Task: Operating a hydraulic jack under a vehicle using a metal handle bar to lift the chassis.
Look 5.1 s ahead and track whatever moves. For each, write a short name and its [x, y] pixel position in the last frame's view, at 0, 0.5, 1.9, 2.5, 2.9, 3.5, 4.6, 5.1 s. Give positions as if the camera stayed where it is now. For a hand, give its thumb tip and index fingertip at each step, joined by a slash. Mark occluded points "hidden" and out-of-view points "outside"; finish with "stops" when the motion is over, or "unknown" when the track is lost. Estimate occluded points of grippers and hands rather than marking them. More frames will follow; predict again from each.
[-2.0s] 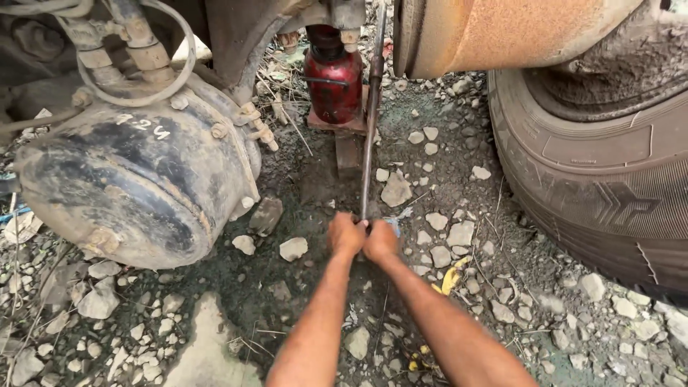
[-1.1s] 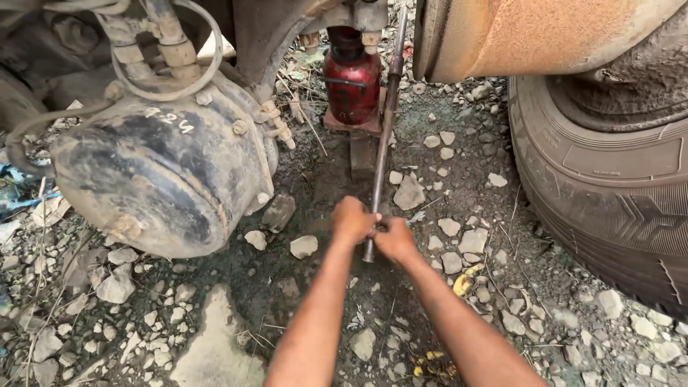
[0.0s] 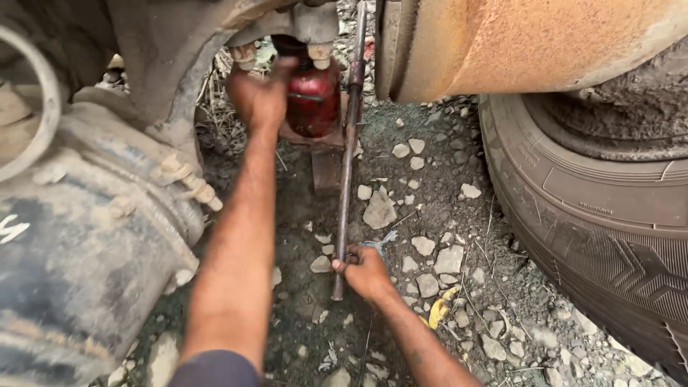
left hand: [297, 70]/[269, 69] [293, 63]/[266, 59] [269, 82]/[234, 84] [263, 90]/[247, 93] [305, 63]/[263, 40] [303, 67]/[268, 52] [313, 67]/[247, 52] [300, 78]/[228, 80]

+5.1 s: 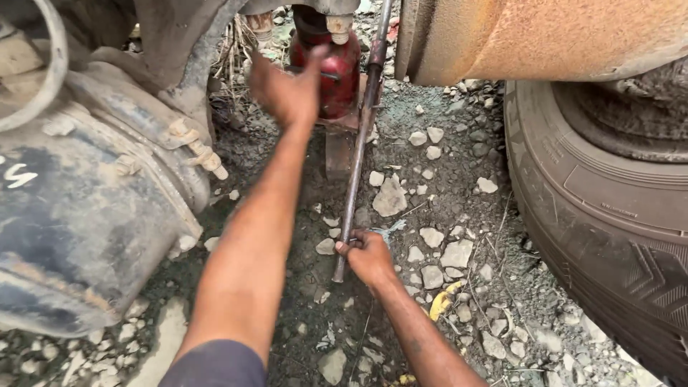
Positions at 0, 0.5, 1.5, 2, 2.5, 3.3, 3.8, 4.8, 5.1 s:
long metal jack handle bar: [358, 156] [364, 155] [360, 153] [365, 148] [364, 150] [360, 130] [376, 147] [370, 139] [369, 148]
left hand: [324, 52]/[252, 51] [258, 71]/[241, 81] [315, 59]/[275, 52] [345, 38]/[284, 9] [293, 69]/[253, 76] [362, 155]/[359, 173] [366, 225]/[359, 224] [359, 225]/[349, 223] [362, 213]/[354, 222]
right hand: [337, 245]/[342, 239] [337, 245]/[339, 241] [336, 241]/[345, 233] [342, 235]/[349, 229] [343, 237]/[351, 231] [355, 179]/[349, 193] [356, 233]/[366, 231] [349, 234]/[358, 230] [351, 230]/[347, 236]

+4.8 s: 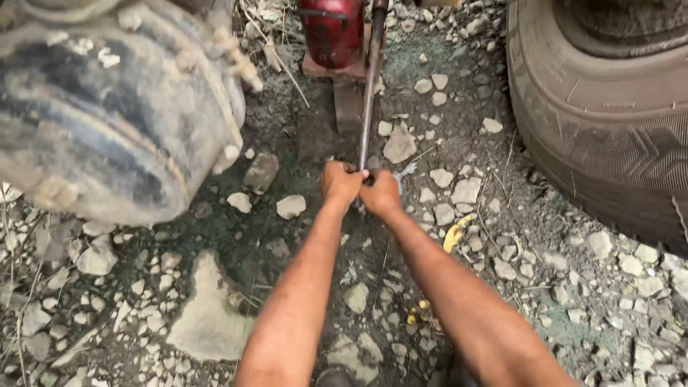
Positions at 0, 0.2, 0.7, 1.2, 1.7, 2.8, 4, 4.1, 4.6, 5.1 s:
long metal jack handle bar: [370, 91] [370, 88] [375, 88] [373, 93] [376, 77] [376, 94] [376, 98] [378, 102] [384, 40] [373, 100]
left hand: [365, 176]/[355, 176] [367, 152]/[360, 164] [372, 164]/[369, 167] [373, 172]/[367, 179] [371, 140]/[363, 155] [371, 172]/[365, 182] [372, 174]/[364, 176] [376, 175]/[370, 180] [381, 79]/[369, 108] [369, 174]/[361, 174]
right hand: [355, 185]/[364, 182] [358, 167]/[355, 175] [363, 178]/[360, 178] [368, 184]/[368, 186] [359, 160]/[360, 163] [362, 190]/[369, 191] [364, 188]/[368, 183] [370, 190]/[369, 189] [368, 95]/[358, 110] [362, 186]/[364, 184]

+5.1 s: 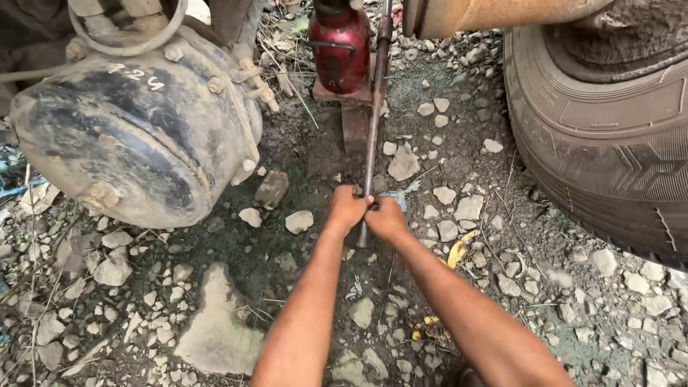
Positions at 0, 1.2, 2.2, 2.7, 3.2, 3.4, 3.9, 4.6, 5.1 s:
long metal jack handle bar: [374, 127] [373, 101] [372, 99] [373, 110] [372, 112] [375, 73] [372, 111] [381, 48] [376, 117]
left hand: [371, 197]/[363, 197] [371, 143]/[361, 167] [368, 155]/[362, 170] [365, 182]/[361, 188] [365, 179]/[357, 180] [367, 113]/[361, 137] [364, 183]/[358, 190] [364, 70]/[358, 108] [368, 187]/[359, 191]
right hand: [363, 208]/[366, 206] [359, 168]/[353, 179] [359, 180]/[355, 185] [356, 201]/[358, 199] [357, 200]/[354, 201] [356, 131]/[345, 143] [353, 203]/[356, 202] [362, 84]/[345, 100] [362, 202]/[368, 200]

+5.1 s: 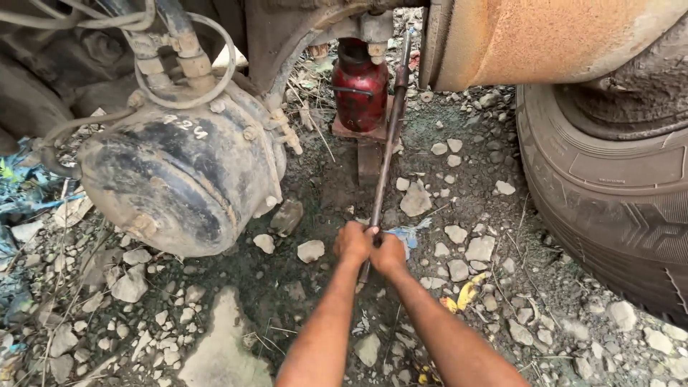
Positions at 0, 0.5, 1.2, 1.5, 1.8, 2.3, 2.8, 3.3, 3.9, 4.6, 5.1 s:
long metal jack handle bar: [387, 161] [395, 108] [387, 161] [396, 102] [388, 153] [388, 139] [384, 154] [383, 141] [384, 156] [394, 100] [391, 152]
left hand: [376, 228]/[368, 231] [380, 124]/[379, 153] [380, 227]/[371, 232] [384, 110]/[374, 144] [380, 212]/[374, 217] [377, 183]/[376, 195] [378, 213]/[372, 225] [377, 178]/[368, 198] [376, 224]/[370, 222] [392, 131]/[376, 143] [383, 220]/[374, 223]
right hand: [370, 242]/[376, 239] [379, 145]/[365, 158] [371, 238]/[367, 244] [390, 127]/[377, 135] [370, 228]/[369, 228] [371, 194]/[363, 206] [364, 234]/[368, 233] [365, 196]/[357, 207] [363, 235]/[369, 231] [374, 143]/[361, 156] [372, 239]/[368, 238]

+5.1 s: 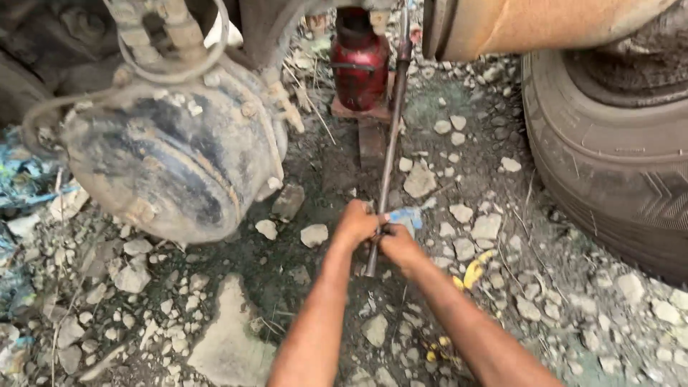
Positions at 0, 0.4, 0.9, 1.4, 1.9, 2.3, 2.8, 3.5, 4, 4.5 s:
long metal jack handle bar: [391, 145] [393, 90] [388, 139] [392, 91] [391, 143] [390, 102] [391, 136] [402, 94] [392, 129] [400, 108]
left hand: [385, 216]/[375, 219] [385, 98]/[384, 127] [377, 204]/[365, 207] [397, 103]/[396, 117] [385, 210]/[375, 215] [376, 122]/[381, 154] [385, 207]/[379, 207] [408, 102]/[401, 128] [385, 203]/[380, 208] [398, 140]/[394, 155]
right hand: [374, 235]/[370, 234] [392, 112]/[374, 117] [365, 222]/[369, 222] [382, 130]/[370, 143] [377, 218]/[384, 222] [383, 134]/[373, 148] [380, 217]/[384, 217] [403, 118]/[395, 137] [379, 215]/[379, 218] [391, 154]/[387, 168]

